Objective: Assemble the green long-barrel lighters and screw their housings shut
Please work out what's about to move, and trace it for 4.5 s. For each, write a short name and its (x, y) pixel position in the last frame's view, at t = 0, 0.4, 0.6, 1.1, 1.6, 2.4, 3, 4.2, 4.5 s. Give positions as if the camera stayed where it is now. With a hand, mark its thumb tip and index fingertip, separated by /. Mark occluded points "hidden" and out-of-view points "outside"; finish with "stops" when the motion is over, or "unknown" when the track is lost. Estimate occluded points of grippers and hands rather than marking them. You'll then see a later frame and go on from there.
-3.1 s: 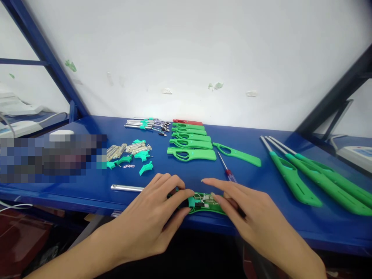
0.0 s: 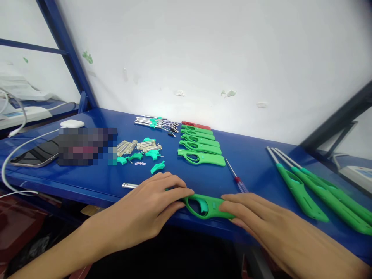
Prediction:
green long-barrel lighter: (195, 204) (195, 204) (195, 204) (194, 204) (196, 203) (204, 202) (204, 214) (192, 193) (198, 205)
green housing cover half: (215, 207) (214, 206) (213, 206) (212, 206) (213, 205) (225, 212) (226, 224) (215, 201) (220, 209)
left hand: (182, 200)/(197, 196) (178, 196)/(197, 194) (178, 196)/(197, 193) (172, 198)/(196, 197) (158, 195)/(195, 191) (174, 191)/(182, 187) (175, 201)/(183, 205) (171, 187)/(183, 180) (186, 207)/(204, 193)
right hand: (260, 225)/(213, 209) (265, 230)/(211, 203) (266, 231)/(211, 203) (249, 222)/(210, 206) (234, 218)/(214, 197) (223, 220)/(215, 200) (222, 235)/(214, 206) (228, 210)/(216, 197) (229, 212)/(214, 201)

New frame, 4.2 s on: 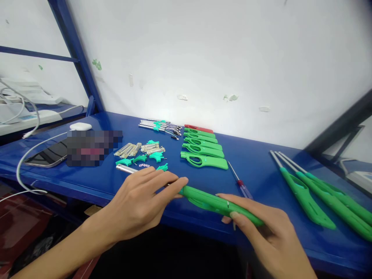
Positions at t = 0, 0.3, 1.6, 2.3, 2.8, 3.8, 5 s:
green long-barrel lighter: (195, 195) (201, 207) (183, 193) (183, 193) (183, 193) (183, 193) (178, 192)
green housing cover half: (218, 204) (223, 212) (205, 197) (205, 197) (205, 197) (205, 197) (230, 206)
red and purple screwdriver: (239, 182) (239, 182) (239, 181) (249, 185) (307, 211) (295, 206) (278, 192)
left hand: (174, 188)/(187, 182) (189, 209)/(207, 195) (177, 165)/(184, 162) (164, 155)/(164, 160) (215, 184)/(228, 187) (231, 193)/(236, 196) (234, 198)/(250, 182)
right hand: (231, 213)/(219, 200) (231, 215)/(216, 204) (242, 195)/(239, 188) (248, 194)/(243, 186) (354, 227)/(326, 219) (329, 212)/(305, 207) (288, 191)/(299, 180)

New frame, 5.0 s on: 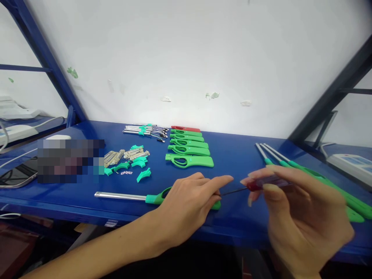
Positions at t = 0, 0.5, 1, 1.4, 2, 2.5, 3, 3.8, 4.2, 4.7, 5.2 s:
green long-barrel lighter: (163, 198) (163, 197) (195, 195) (185, 195) stops
green housing cover half: (215, 205) (216, 204) (210, 200) (207, 201) stops
red and purple screwdriver: (251, 186) (233, 178) (231, 178) (228, 179) (227, 183) (228, 183) (231, 180) (231, 182) (231, 184) (232, 183) (235, 181)
left hand: (218, 196)/(231, 178) (218, 195)/(228, 184) (211, 204)/(215, 200) (194, 206)/(207, 196) stops
right hand: (260, 184)/(266, 172) (235, 175)/(233, 155) (230, 173)/(230, 152) (229, 179)/(225, 155) (226, 180)/(232, 161) (228, 180)/(231, 160) (236, 176)/(238, 151) (232, 180)/(237, 157) (230, 180)/(239, 157) (237, 180)/(243, 155) (247, 179)/(252, 151)

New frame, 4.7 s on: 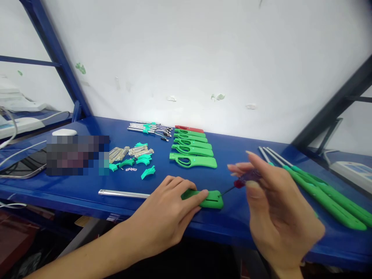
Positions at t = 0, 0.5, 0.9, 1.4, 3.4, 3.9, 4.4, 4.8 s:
green long-barrel lighter: (187, 194) (186, 194) (186, 194) (186, 194) (197, 193) (260, 177) (271, 180) (271, 180)
green housing cover half: (209, 200) (207, 200) (207, 200) (206, 200) hidden (312, 234) (291, 198) (291, 198)
red and purple screwdriver: (239, 184) (240, 182) (240, 185) (239, 187) hidden hidden hidden (239, 173)
left hand: (196, 205)/(211, 194) (197, 204)/(211, 196) (197, 205)/(211, 194) (197, 205)/(211, 195) (241, 230)/(246, 208) (286, 207)/(289, 212) (188, 169)/(187, 165) (173, 166)/(185, 162)
right hand: (243, 181)/(253, 157) (254, 180)/(261, 153) (254, 181)/(257, 155) (240, 183)/(251, 164) unknown

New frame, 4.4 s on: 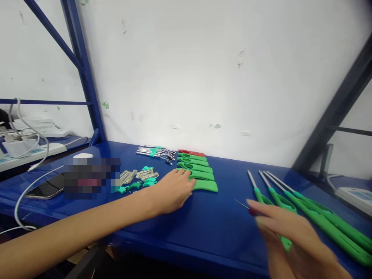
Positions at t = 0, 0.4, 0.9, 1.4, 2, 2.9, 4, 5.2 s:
green housing cover half: (199, 184) (199, 187) (203, 202) (203, 208) (215, 185) (225, 196) stops
green housing base half: hidden hidden (199, 185) (199, 185) (198, 187) (203, 216) (199, 223) (202, 226)
metal barrel with teal collar and wires: hidden hidden hidden hidden hidden hidden (159, 203) (152, 222)
left hand: (191, 192)/(190, 188) (178, 189)/(189, 185) (165, 210)/(187, 208) (176, 184)/(180, 185) (171, 185)/(177, 183) (159, 157)/(160, 149) (152, 202)/(171, 195) (146, 224)/(169, 217)

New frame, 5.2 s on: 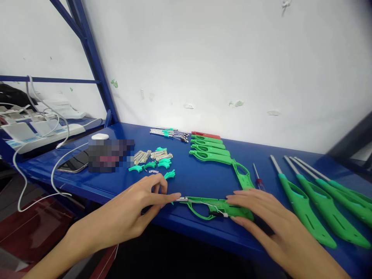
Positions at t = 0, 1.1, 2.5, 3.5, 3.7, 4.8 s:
metal barrel with teal collar and wires: (169, 199) (165, 198) (165, 198) (151, 196) (151, 196) (170, 199)
teal plastic trigger: (170, 175) (170, 175) (170, 175) (170, 175) (170, 175) (178, 177)
left hand: (162, 200)/(185, 196) (148, 202)/(185, 198) (155, 204)/(185, 196) (191, 198)/(196, 204) (194, 200)/(197, 204) (174, 178)/(177, 176)
right hand: (235, 218)/(227, 202) (237, 215)/(227, 208) (231, 210)/(225, 209) stops

